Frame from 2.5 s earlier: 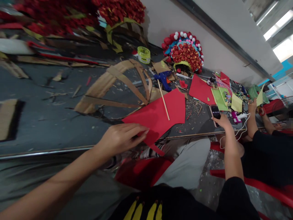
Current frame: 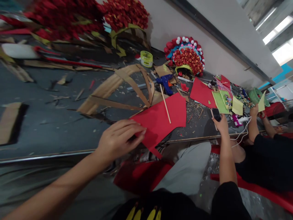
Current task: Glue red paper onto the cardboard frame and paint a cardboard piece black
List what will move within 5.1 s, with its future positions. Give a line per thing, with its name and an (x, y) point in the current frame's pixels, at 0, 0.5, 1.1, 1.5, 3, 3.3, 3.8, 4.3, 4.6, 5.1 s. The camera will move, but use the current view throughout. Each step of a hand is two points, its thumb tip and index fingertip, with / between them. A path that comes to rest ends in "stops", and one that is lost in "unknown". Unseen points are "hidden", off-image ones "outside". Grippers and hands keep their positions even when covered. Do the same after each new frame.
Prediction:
thin wooden stick: (165, 104) (165, 104) (165, 104) (165, 104) (165, 104) (165, 104) (164, 102) (169, 104) (173, 104) (173, 103)
left hand: (144, 131)/(145, 131) (143, 124)/(142, 124) (143, 124)/(143, 124) (142, 125)/(142, 125) (143, 123)/(145, 121) (148, 127)/(152, 121) (157, 131)/(157, 118) (167, 128)/(168, 113) (169, 125)/(171, 110) (170, 124)/(172, 108)

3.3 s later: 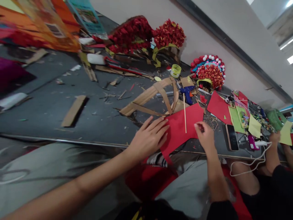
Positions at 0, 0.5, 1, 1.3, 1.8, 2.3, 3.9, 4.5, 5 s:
thin wooden stick: (185, 113) (184, 112) (188, 114) (192, 115) (192, 114) (197, 113) hidden (177, 115) (174, 113)
left hand: (167, 133)/(171, 128) (173, 139)/(174, 126) (182, 138)/(184, 122) (183, 134)/(187, 119) (185, 133)/(189, 118) (185, 130)/(190, 116) (186, 125)/(190, 108) (185, 125)/(189, 107) (178, 118)/(184, 103)
right hand: (197, 125)/(197, 125) (184, 121)/(183, 118) (186, 121)/(186, 119) (190, 119)/(188, 117) (190, 119)/(187, 117) (194, 117)/(191, 116) unknown

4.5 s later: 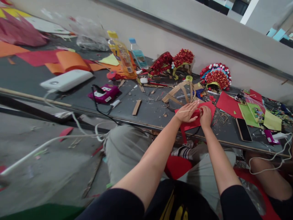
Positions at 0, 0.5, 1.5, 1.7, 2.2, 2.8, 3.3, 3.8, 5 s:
thin wooden stick: (190, 110) (188, 108) (189, 103) (189, 101) (201, 97) (195, 99) (198, 100) stops
left hand: (197, 117)/(198, 103) (191, 112)/(195, 100) (190, 111)/(191, 98) (189, 111)/(191, 98) (190, 110)/(191, 98) (190, 110)/(193, 98) (191, 110)/(195, 100) (191, 111)/(196, 103) (192, 111)/(196, 103)
right hand: (203, 109)/(199, 108) (200, 110)/(201, 110) (196, 113)/(195, 109) (198, 112)/(196, 109) (204, 109)/(203, 107) (203, 109)/(201, 107) (206, 108)/(203, 107) (209, 110)/(205, 107) (209, 109)/(206, 107)

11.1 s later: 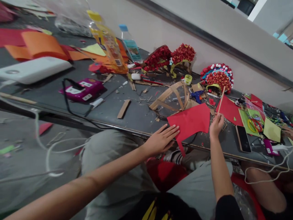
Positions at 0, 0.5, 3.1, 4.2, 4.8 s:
thin wooden stick: hidden (212, 103) (210, 114) stops
red paper sheet with a narrow tail: (190, 122) (189, 120) (164, 126) (169, 124) (167, 123)
fan-shaped cardboard frame: (172, 99) (172, 99) (174, 95) (176, 96) (169, 93)
left hand: (173, 141)/(180, 132) (178, 142)/(185, 138) (151, 118)/(156, 119) (170, 119)/(164, 117) (166, 120)/(161, 115)

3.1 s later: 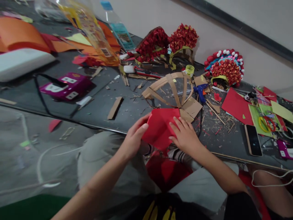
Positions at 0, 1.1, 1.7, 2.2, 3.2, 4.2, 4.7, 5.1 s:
red paper sheet with a narrow tail: (162, 127) (168, 124) (166, 123) (165, 123) (163, 122) (170, 106) (176, 107) (176, 108)
fan-shaped cardboard frame: (170, 92) (173, 92) (167, 89) (166, 88) (167, 87) (171, 65) (176, 68) (178, 70)
blue hot glue gun: (200, 91) (200, 91) (200, 90) (200, 90) (228, 89) (214, 101) (206, 103) (205, 103)
left hand: (145, 119)/(153, 119) (168, 119)/(163, 116) (164, 119)/(159, 113) (163, 120)/(159, 112) (162, 118)/(157, 111) (168, 102)/(163, 99) (174, 102)/(169, 101) (175, 104)/(170, 102)
right hand: (170, 137)/(170, 123) (184, 127)/(182, 123) (195, 96)/(203, 94) (197, 97)/(203, 93) (227, 91)/(223, 93) (207, 107)/(204, 107) (201, 110)/(201, 110) (201, 110)/(201, 110)

